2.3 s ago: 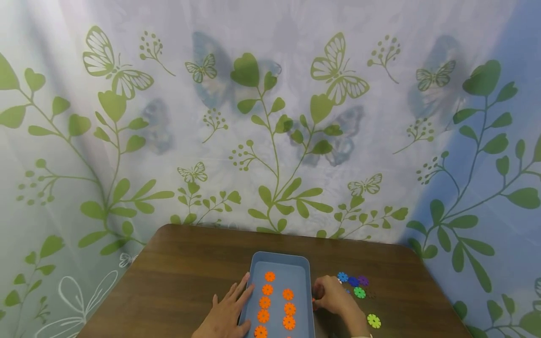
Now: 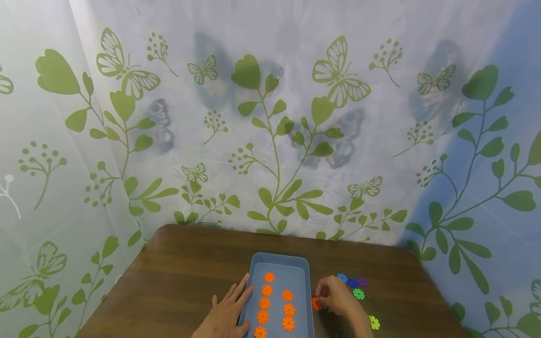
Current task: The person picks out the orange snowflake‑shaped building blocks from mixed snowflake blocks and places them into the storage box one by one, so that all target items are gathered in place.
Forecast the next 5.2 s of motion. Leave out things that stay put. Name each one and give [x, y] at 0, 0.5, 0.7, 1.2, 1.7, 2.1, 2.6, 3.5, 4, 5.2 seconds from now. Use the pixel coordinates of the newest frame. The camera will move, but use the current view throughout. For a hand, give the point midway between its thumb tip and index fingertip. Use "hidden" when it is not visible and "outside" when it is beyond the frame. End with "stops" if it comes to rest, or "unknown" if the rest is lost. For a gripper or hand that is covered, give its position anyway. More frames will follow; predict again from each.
orange snowflake block: [317, 303] [322, 296] [324, 292] [325, 283] [324, 275] [318, 269] [309, 267] [296, 269] [292, 270] [290, 276]
right hand: [323, 303] [327, 296] [328, 292] [329, 282] [329, 274] [322, 268] [312, 266] [300, 267] [296, 269] [294, 274]

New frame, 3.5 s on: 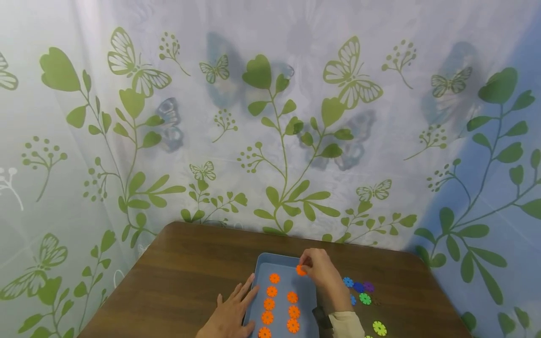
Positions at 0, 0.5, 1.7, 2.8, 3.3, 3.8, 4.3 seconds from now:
orange snowflake block: [302, 270] [298, 272] [296, 278] stops
right hand: [306, 269] [302, 271] [300, 276] stops

